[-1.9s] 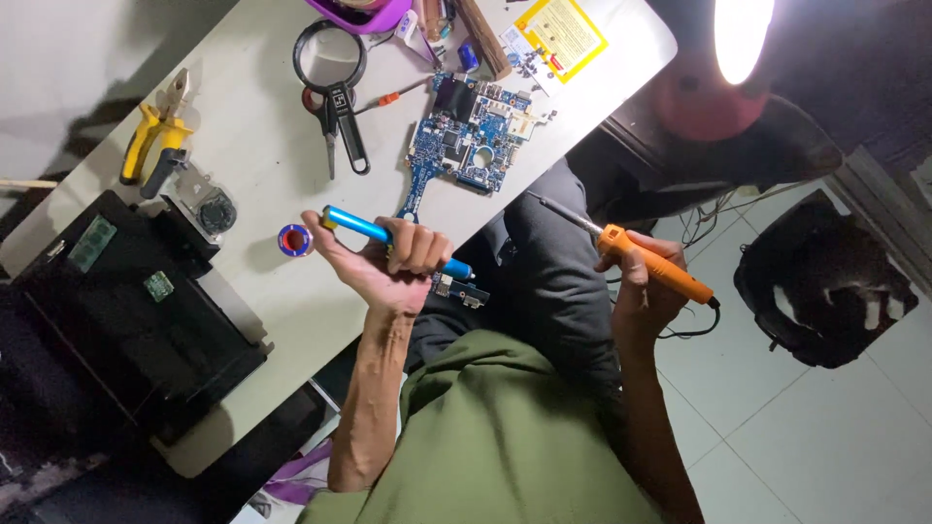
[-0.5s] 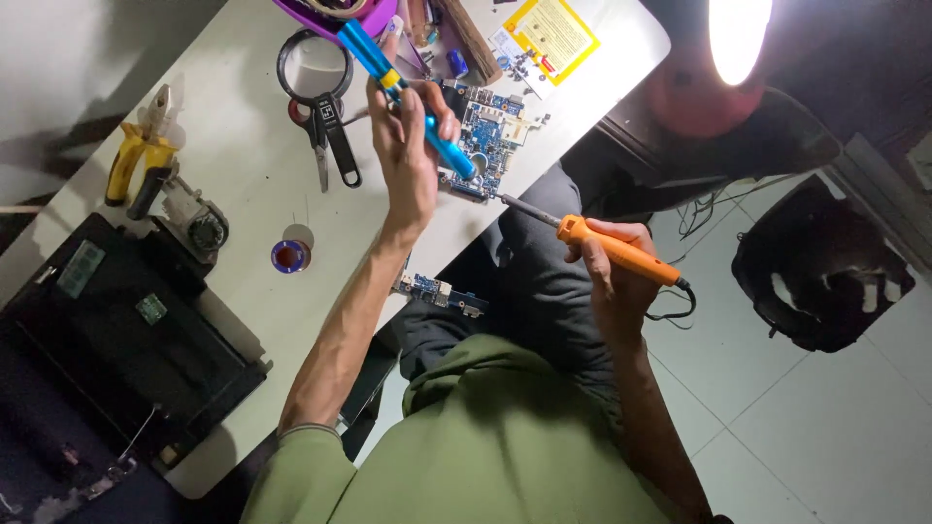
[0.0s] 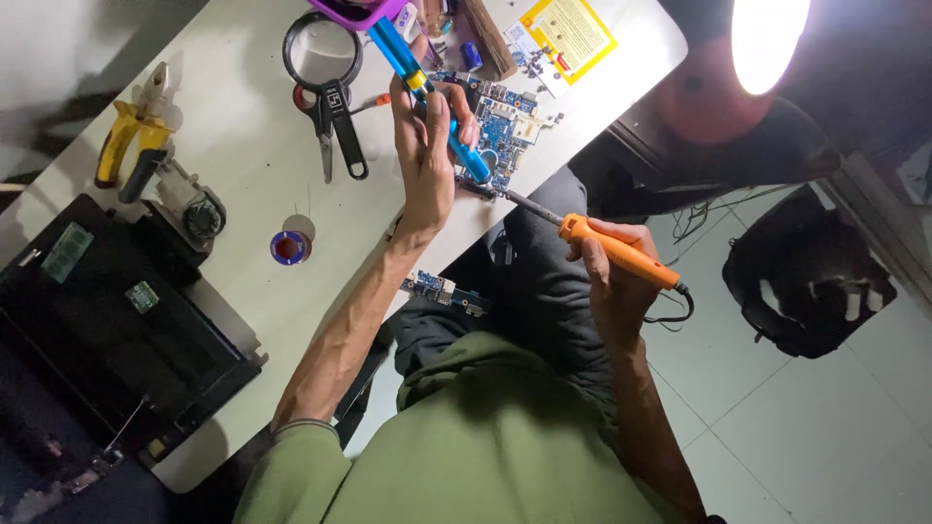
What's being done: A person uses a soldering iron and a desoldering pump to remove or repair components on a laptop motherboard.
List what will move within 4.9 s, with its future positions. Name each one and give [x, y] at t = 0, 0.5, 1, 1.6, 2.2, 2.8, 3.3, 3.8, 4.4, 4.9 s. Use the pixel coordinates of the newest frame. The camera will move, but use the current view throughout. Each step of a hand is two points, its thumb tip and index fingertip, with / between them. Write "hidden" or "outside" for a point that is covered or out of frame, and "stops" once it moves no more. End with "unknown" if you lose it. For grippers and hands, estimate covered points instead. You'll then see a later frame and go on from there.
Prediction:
orange soldering iron: [591, 237] [590, 238] [590, 238] [589, 236] [589, 237] [587, 237] [587, 237] [588, 238] [588, 238] [628, 245]
blue desoldering pump: [431, 102] [431, 104] [428, 103] [428, 104] [427, 103] [427, 104] [427, 105] [428, 106] [426, 106] [403, 148]
left hand: [437, 103]/[423, 49] [438, 103]/[424, 51] [435, 104]/[418, 54] [436, 106]/[422, 60] [436, 105]/[423, 61] [435, 104]/[416, 55] [439, 104]/[434, 75] [440, 103]/[438, 86] [437, 106]/[432, 70] [346, 139]/[412, 168]
right hand: [589, 241]/[596, 226] [587, 240]/[595, 227] [587, 241]/[594, 228] [587, 241]/[594, 226] [587, 240]/[594, 227] [584, 243]/[591, 227] [585, 242]/[592, 226] [587, 241]/[593, 229] [586, 242]/[592, 227] [633, 247]/[634, 235]

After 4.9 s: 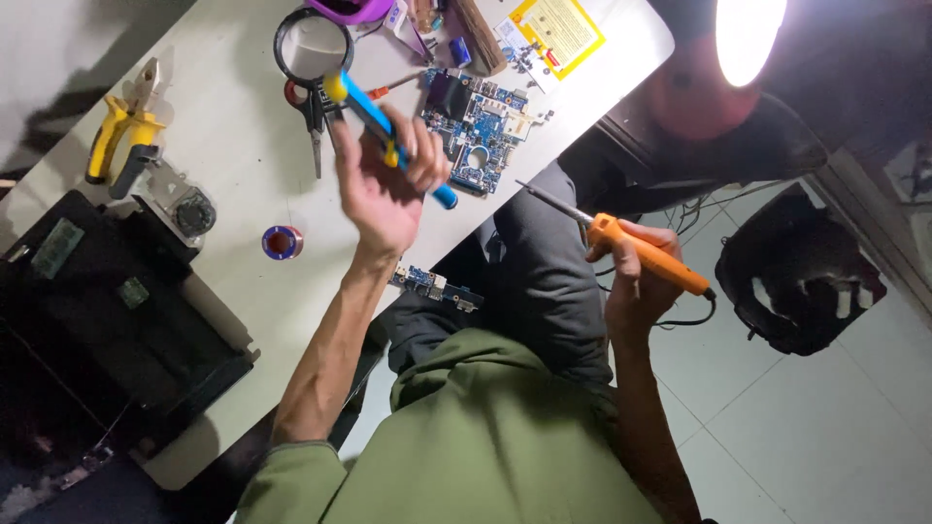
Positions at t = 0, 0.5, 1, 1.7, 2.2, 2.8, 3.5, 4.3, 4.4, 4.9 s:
orange soldering iron: [617, 239] [611, 248] [610, 245] [584, 232] [579, 229] [580, 230] [580, 230] [586, 234] [601, 236] [610, 247]
blue desoldering pump: [393, 140] [391, 221] [411, 182] [420, 98] [418, 98] [420, 100] [420, 102] [416, 116] [400, 125] [394, 223]
left hand: [337, 130]/[403, 161] [309, 198]/[381, 243] [379, 168]/[406, 155] [427, 94]/[426, 64] [428, 98]/[417, 56] [428, 97]/[417, 56] [428, 100]/[418, 61] [404, 101]/[411, 80] [382, 110]/[401, 91] [308, 202]/[387, 249]
right hand: [622, 241]/[623, 229] [606, 256]/[612, 233] [616, 257]/[614, 226] [583, 230]/[588, 222] [578, 231]/[583, 219] [578, 231]/[584, 220] [578, 232]/[583, 220] [584, 234]/[589, 224] [605, 236]/[605, 226] [608, 261]/[614, 234]

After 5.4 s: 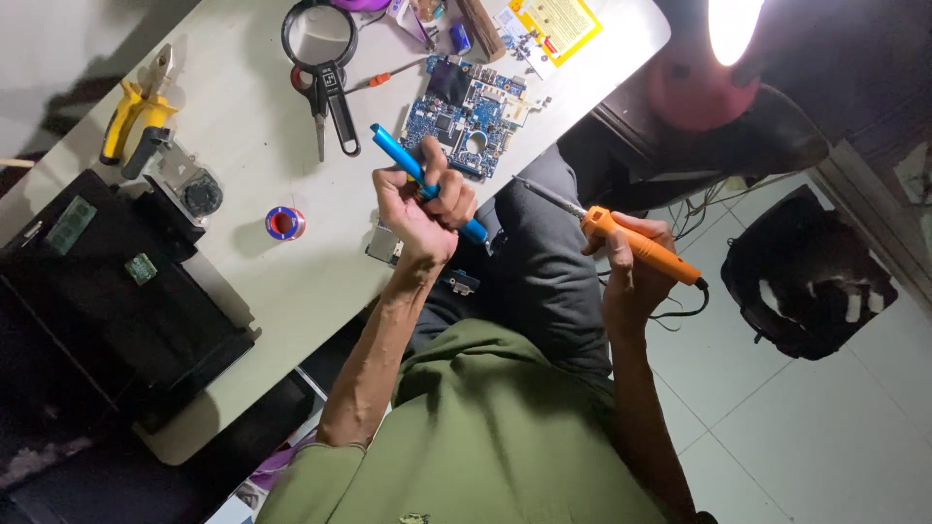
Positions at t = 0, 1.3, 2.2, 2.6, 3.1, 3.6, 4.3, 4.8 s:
orange soldering iron: [612, 231] [574, 211] stops
blue desoldering pump: [428, 183] [412, 78] stops
left hand: [399, 165]/[427, 184] [416, 74]/[422, 68] [413, 76]/[405, 34] stops
right hand: [618, 238]/[621, 221] [570, 211]/[578, 201] stops

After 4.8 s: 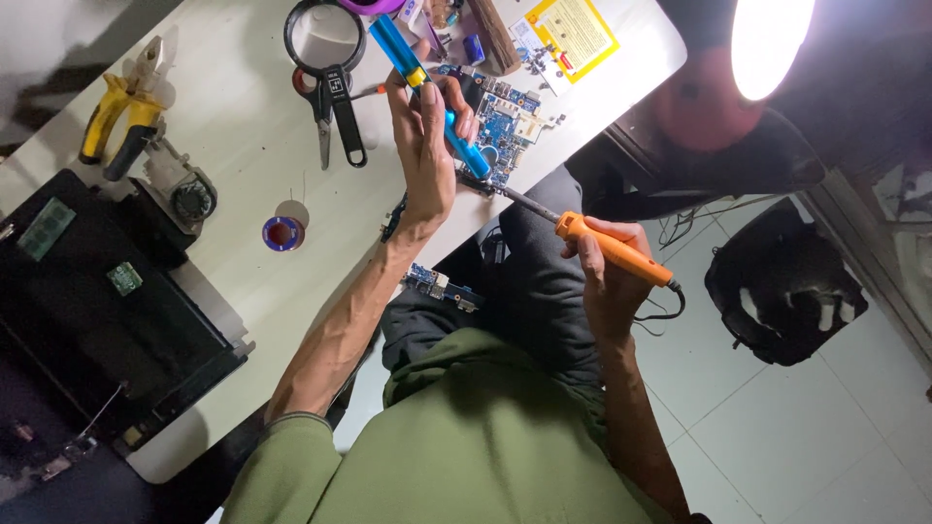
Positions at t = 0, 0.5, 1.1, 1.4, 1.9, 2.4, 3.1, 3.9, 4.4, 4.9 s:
orange soldering iron: [587, 236] [587, 237] [586, 236] [586, 236] [592, 240] [622, 254] [620, 256] [588, 237] stops
blue desoldering pump: [430, 99] [426, 98] [428, 99] [429, 99] [431, 109] [377, 198] [418, 171] [430, 94] stops
left hand: [432, 94]/[425, 48] [428, 94]/[419, 51] [431, 94]/[422, 48] [433, 95]/[422, 49] [420, 97]/[428, 71] [277, 180]/[371, 223] [386, 150]/[414, 145] [429, 91]/[432, 59] stops
right hand: [585, 236]/[592, 223] [587, 239]/[592, 227] [585, 238]/[590, 227] [586, 237]/[591, 225] [590, 242]/[596, 231] [632, 266]/[626, 241] [628, 269]/[627, 242] [588, 237]/[592, 227] stops

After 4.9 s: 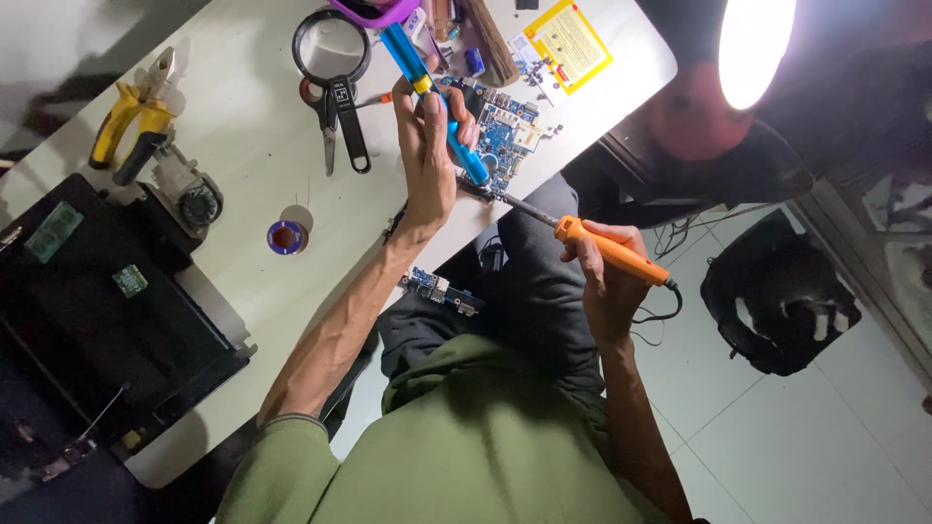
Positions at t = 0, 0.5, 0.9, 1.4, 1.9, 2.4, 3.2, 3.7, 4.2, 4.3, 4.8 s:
orange soldering iron: [584, 239] [582, 239] [578, 238] [580, 239] [580, 239] [583, 240] [579, 239] [580, 238] [596, 235] [607, 234] [634, 246]
blue desoldering pump: [434, 105] [434, 109] [428, 110] [428, 108] [428, 109] [429, 109] [429, 111] [430, 112] [429, 111] [430, 112] [408, 144]
left hand: [436, 102]/[437, 68] [437, 101]/[436, 72] [435, 106]/[437, 78] [427, 106]/[428, 76] [432, 104]/[434, 88] [433, 106]/[432, 75] [429, 104]/[431, 81] [430, 103]/[431, 78] [431, 105]/[433, 71] [430, 103]/[433, 70] [453, 161]/[417, 122]
right hand: [584, 237]/[589, 227] [581, 238]/[587, 228] [577, 242]/[582, 230] [578, 239]/[585, 217] [582, 239]/[586, 230] [583, 239]/[587, 230] [579, 240]/[585, 215] [579, 238]/[586, 216] [598, 236]/[597, 229] [610, 234]/[606, 229] [650, 258]/[642, 232]

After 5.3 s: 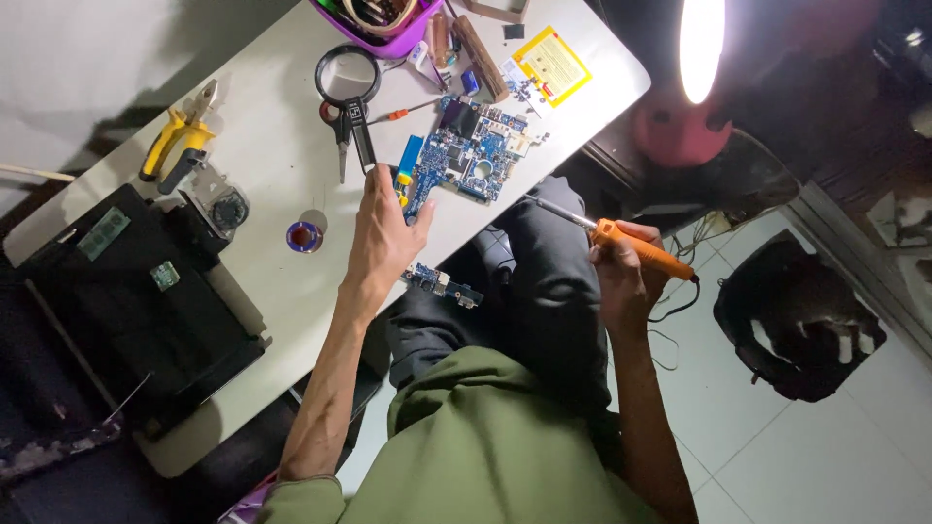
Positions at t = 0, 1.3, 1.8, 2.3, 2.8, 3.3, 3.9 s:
orange soldering iron: [616, 237] [600, 228] [608, 233] [584, 229] [590, 209] [576, 216] [564, 215]
blue desoldering pump: [403, 186] [285, 176] stops
left hand: [433, 197]/[383, 160] [439, 209]/[409, 184] [420, 201]/[409, 190] [411, 200]/[397, 190] stops
right hand: [626, 248]/[622, 225] [598, 224]/[604, 210] [611, 232]/[608, 219] [585, 227]/[586, 214] [603, 204]/[591, 196] [586, 211]/[580, 209] [566, 205]/[567, 206]

